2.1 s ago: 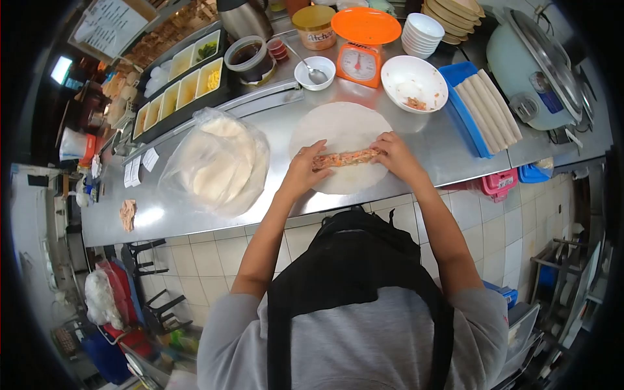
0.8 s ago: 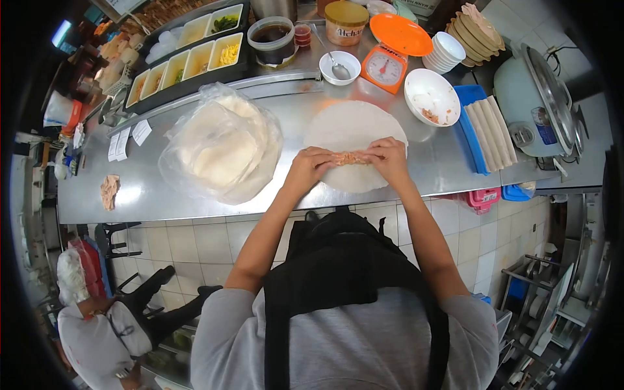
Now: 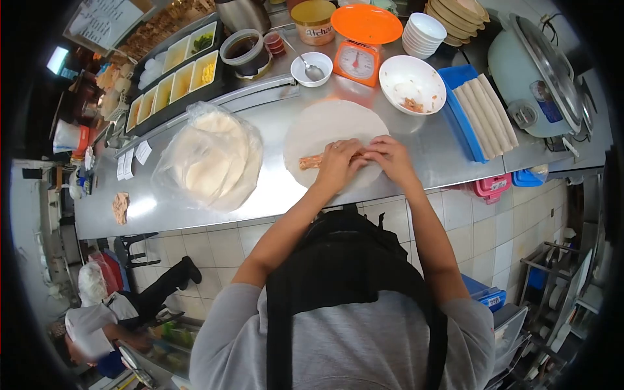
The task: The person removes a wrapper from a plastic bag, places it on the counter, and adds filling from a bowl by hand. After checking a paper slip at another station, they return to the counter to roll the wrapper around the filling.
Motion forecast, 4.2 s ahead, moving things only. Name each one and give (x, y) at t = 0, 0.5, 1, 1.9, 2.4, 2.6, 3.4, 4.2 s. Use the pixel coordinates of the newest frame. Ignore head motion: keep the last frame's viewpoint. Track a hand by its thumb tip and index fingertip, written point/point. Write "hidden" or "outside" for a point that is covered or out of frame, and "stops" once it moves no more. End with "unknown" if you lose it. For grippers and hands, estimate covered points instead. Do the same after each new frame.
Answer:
left hand: (363, 161)/(360, 140) (372, 159)/(369, 134) (312, 171)/(306, 146) (312, 168)/(309, 143) (322, 149)/(319, 128) (317, 145)/(308, 125) (336, 164)/(336, 150) (327, 160)/(324, 152)
right hand: (371, 157)/(370, 148) (384, 150)/(379, 143) (372, 158)/(369, 146) (360, 160)/(360, 144) (339, 141)/(336, 124) (342, 141)/(345, 124) (354, 167)/(343, 158) (336, 161)/(336, 158)

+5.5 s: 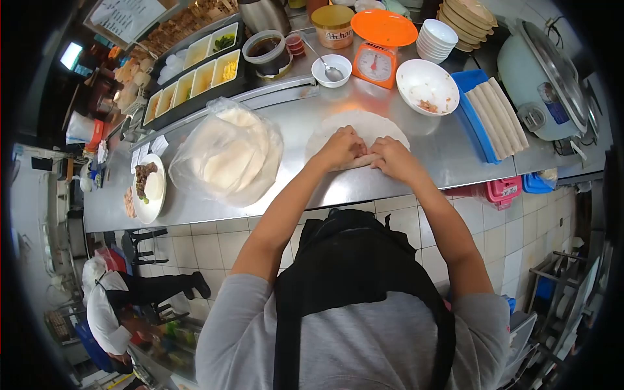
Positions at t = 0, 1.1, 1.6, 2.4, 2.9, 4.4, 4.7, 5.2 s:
round white spring roll wrapper: (358, 142) (360, 144) (360, 144) (361, 143) (359, 146) (354, 136) (353, 132) (351, 129)
left hand: (362, 157)/(362, 153) (368, 157)/(365, 150) (353, 145)/(345, 160) (354, 150)/(347, 159) (329, 180)/(335, 162) (337, 157)/(340, 145) (336, 153)/(337, 145) (340, 150)/(341, 139)
right hand: (374, 166)/(372, 156) (383, 166)/(379, 157) (390, 166)/(387, 154) (363, 171)/(364, 158) (388, 164)/(389, 152) (364, 150)/(359, 146) (362, 146)/(355, 140) (361, 142)/(354, 136)

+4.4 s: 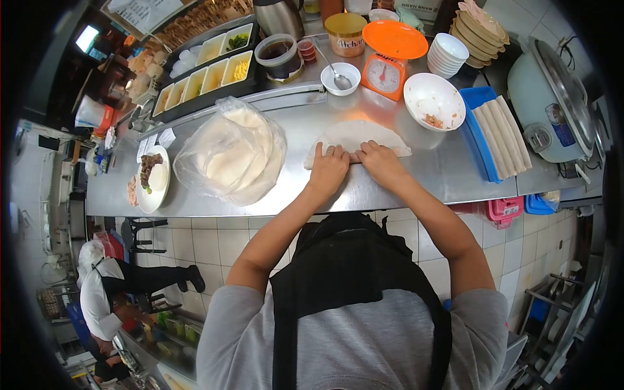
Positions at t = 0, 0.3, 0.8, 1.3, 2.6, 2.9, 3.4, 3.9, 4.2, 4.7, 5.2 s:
round white spring roll wrapper: (357, 145) (357, 142) (354, 138) (343, 148) (319, 145) (339, 135) (344, 137) (339, 138) (343, 139) stops
left hand: (338, 165)/(343, 154) (337, 161)/(339, 153) (341, 158)/(344, 148) (306, 226)/(303, 228) (297, 215)/(299, 201) (333, 173)/(329, 156) (320, 166)/(310, 151) (321, 166)/(311, 150) (329, 169)/(323, 149) stops
right hand: (365, 160)/(361, 156) (364, 156)/(357, 149) (363, 152)/(357, 145) (380, 140)/(375, 134) (325, 93)/(334, 86) (326, 85)/(331, 81) (327, 144)/(321, 138) (328, 90)/(335, 86) (344, 119)/(349, 103) (335, 103)/(347, 98) (349, 131)/(364, 119)

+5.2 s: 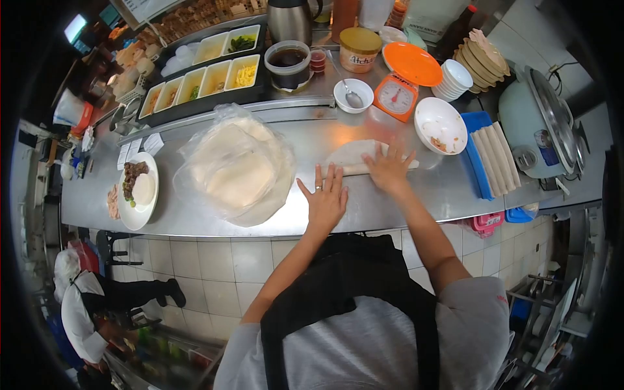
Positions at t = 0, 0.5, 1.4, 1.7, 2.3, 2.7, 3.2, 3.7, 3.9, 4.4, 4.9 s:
round white spring roll wrapper: (368, 163) (368, 161) (374, 164) (374, 165) (375, 155) (374, 147) (373, 130) (396, 143) (371, 129) (368, 156) (323, 154)
left hand: (346, 189)/(340, 169) (345, 189)/(339, 169) (347, 190)/(342, 170) (354, 177)/(359, 166) (356, 161)/(360, 153) (351, 155)/(354, 148) (353, 138)/(358, 120) (364, 161)/(375, 150) (393, 136)/(386, 128) (388, 141)/(384, 143) (338, 133)/(333, 142)
right hand: (366, 152)/(377, 139) (366, 131)/(384, 123) (364, 149)/(382, 145) (378, 171)/(369, 148) (379, 158)/(364, 138) (380, 150)/(365, 129) (379, 136)/(369, 113) (436, 123)/(392, 101) (367, 126)/(358, 77) (378, 123)/(375, 110) (350, 111)/(354, 104)

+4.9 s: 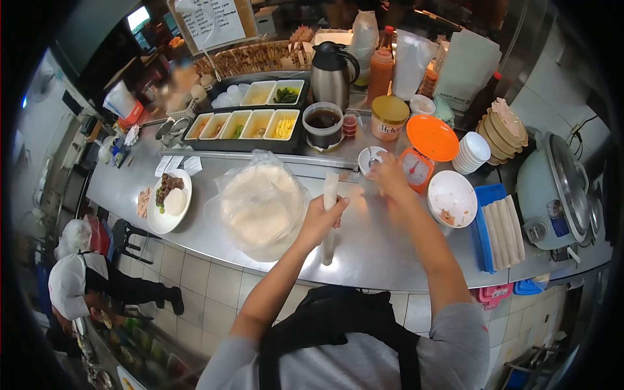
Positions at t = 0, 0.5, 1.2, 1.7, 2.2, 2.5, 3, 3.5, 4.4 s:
round white spring roll wrapper: (330, 216) (357, 196) (361, 224) (368, 220) (372, 226) (367, 222) (366, 225) (359, 245) (341, 263)
left hand: (348, 200)/(343, 206) (368, 196)/(360, 197) (387, 219)/(376, 219) (393, 227)/(384, 229) (393, 225)/(388, 216) (390, 222)/(385, 207) (385, 223)/(380, 212) (382, 240)/(384, 223) (372, 264)/(375, 248)
right hand: (369, 177)/(374, 172) (359, 181)/(367, 173) (382, 221)/(380, 199) (394, 223)/(399, 213) (386, 226)/(390, 215) (381, 227)/(385, 214) (375, 225)/(379, 213) (375, 230)/(379, 221) (368, 246)/(364, 234)

